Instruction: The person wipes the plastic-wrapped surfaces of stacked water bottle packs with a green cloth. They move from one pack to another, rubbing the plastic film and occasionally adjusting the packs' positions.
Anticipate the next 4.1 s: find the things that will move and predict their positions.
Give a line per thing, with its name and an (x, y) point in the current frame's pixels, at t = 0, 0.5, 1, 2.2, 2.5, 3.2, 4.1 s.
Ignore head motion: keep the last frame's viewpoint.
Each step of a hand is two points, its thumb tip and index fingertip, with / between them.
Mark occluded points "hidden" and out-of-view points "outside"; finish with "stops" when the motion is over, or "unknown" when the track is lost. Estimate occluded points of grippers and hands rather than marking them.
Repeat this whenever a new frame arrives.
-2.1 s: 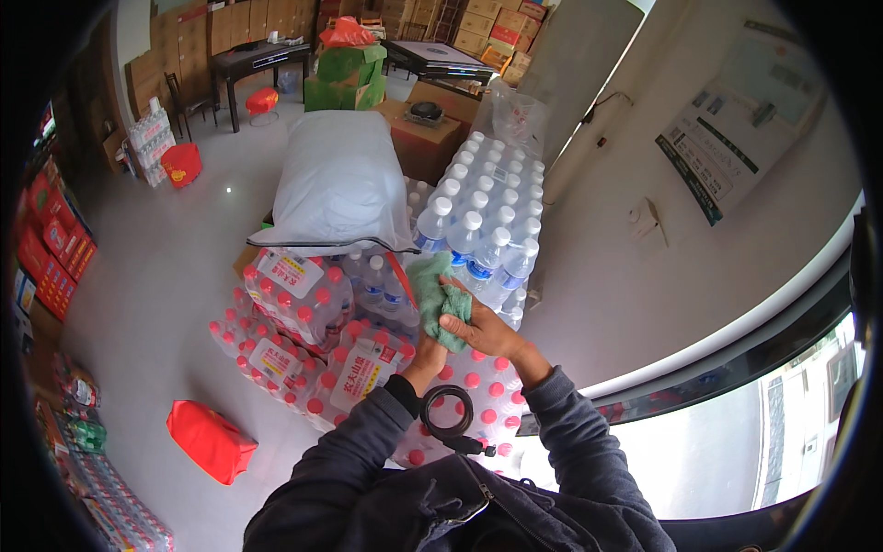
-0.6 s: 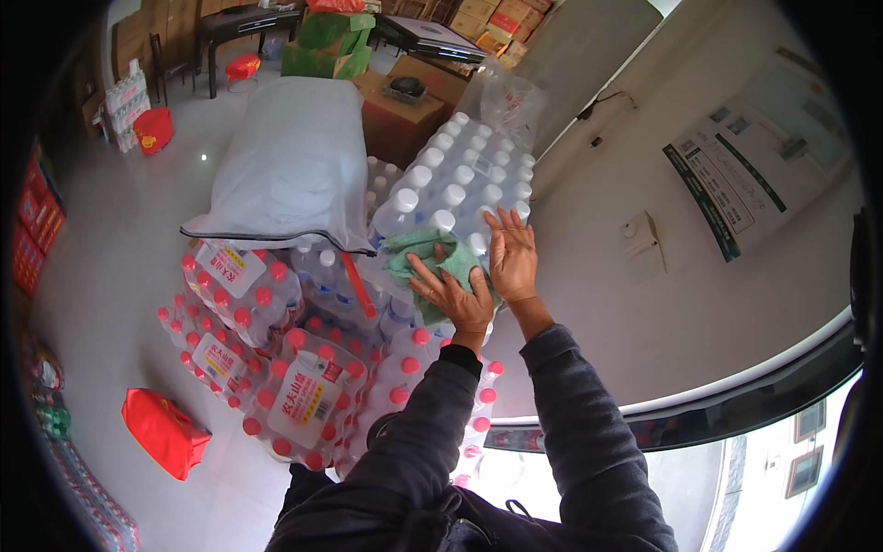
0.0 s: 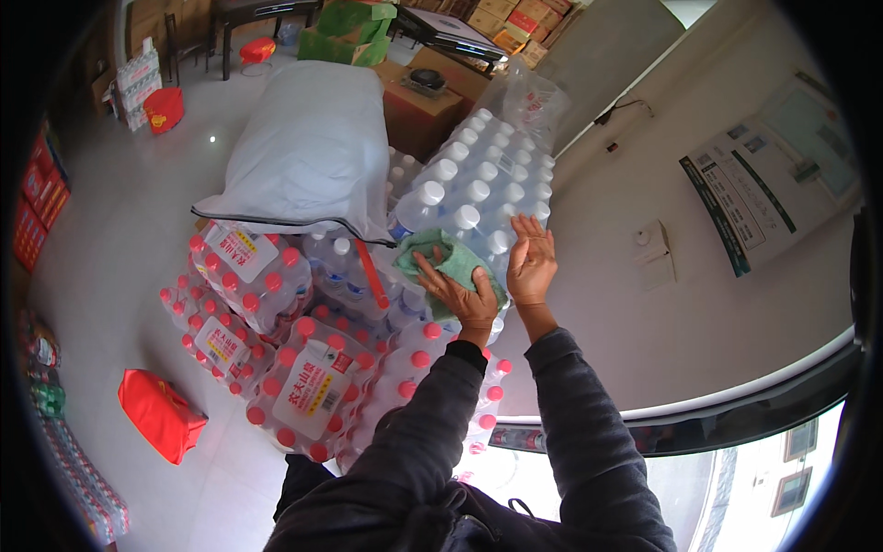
green cloth: (447, 266) (443, 270) (437, 276) (418, 293) (412, 259) (418, 265) (411, 281)
left hand: (478, 267)/(433, 249) (464, 267)/(420, 253) (448, 272)/(413, 258) (398, 284)/(401, 279) (426, 261)/(393, 243) (443, 266)/(402, 250) (423, 269)/(386, 275)

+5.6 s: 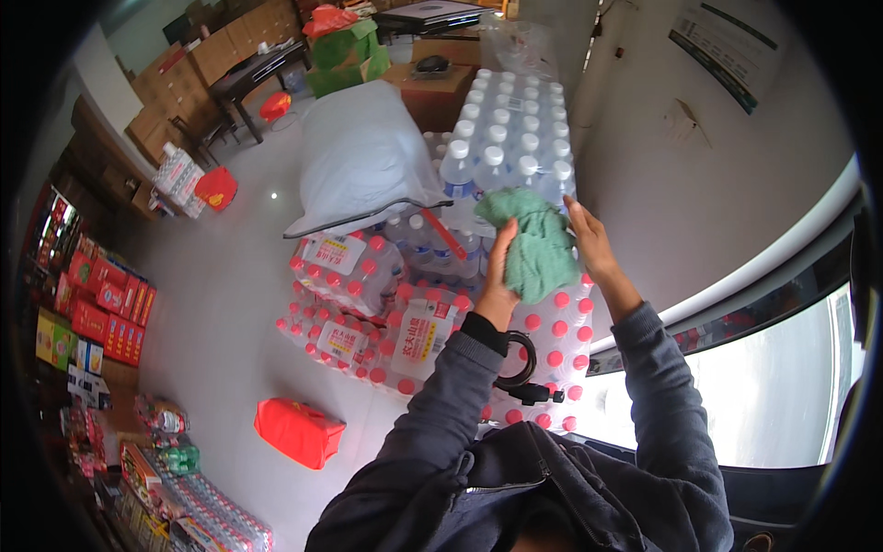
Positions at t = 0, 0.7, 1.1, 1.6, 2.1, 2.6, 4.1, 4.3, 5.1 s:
green cloth: (533, 244) (557, 256) (571, 262) (600, 245) (626, 186) (641, 98) (662, 129) (663, 130) (656, 184)
left hand: (509, 220)/(540, 217) (543, 243)/(562, 234) (562, 237)/(579, 232) (599, 228)/(609, 223) (627, 163)/(634, 163) (650, 86)/(645, 77) (668, 120)/(670, 119) (668, 123)/(672, 122) (660, 177)/(672, 164)
right hand: (572, 205)/(563, 200) (609, 235)/(608, 237) (614, 232)/(611, 225) (622, 220)/(623, 216) (658, 206)/(663, 196) (663, 194)/(664, 186) (640, 228)/(636, 221) (641, 228)/(636, 222) (641, 235)/(638, 227)

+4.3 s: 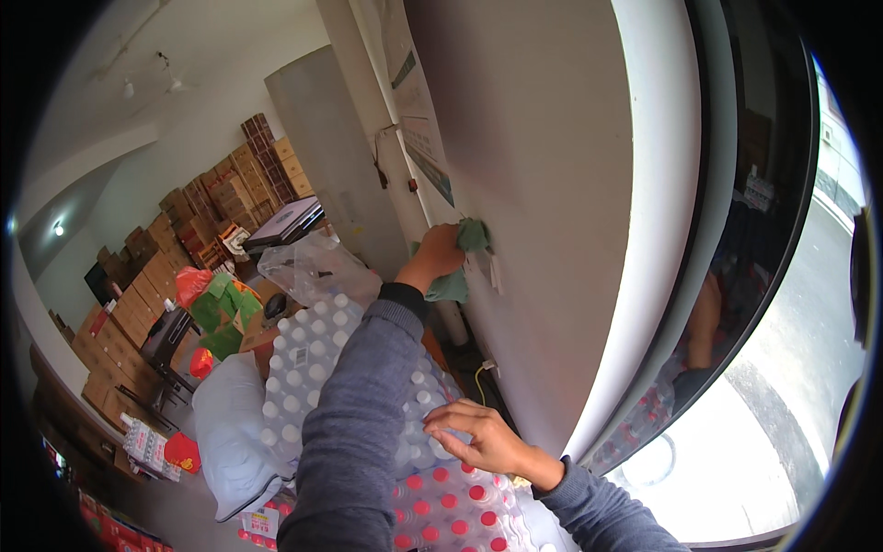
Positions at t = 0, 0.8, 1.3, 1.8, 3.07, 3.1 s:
green cloth: (454, 262) (468, 339) (454, 393) (449, 392) (472, 386) (472, 381)
left hand: (454, 251)/(460, 243) (465, 330)/(474, 300) (449, 383)/(458, 365) (442, 378)/(446, 358) (473, 362)/(474, 351) (473, 354)/(472, 344)
right hand: (437, 437)/(431, 432) (444, 443)/(436, 436) (482, 412)/(483, 400) (491, 388)/(496, 366) (492, 366)/(498, 345) (495, 365)/(501, 342)

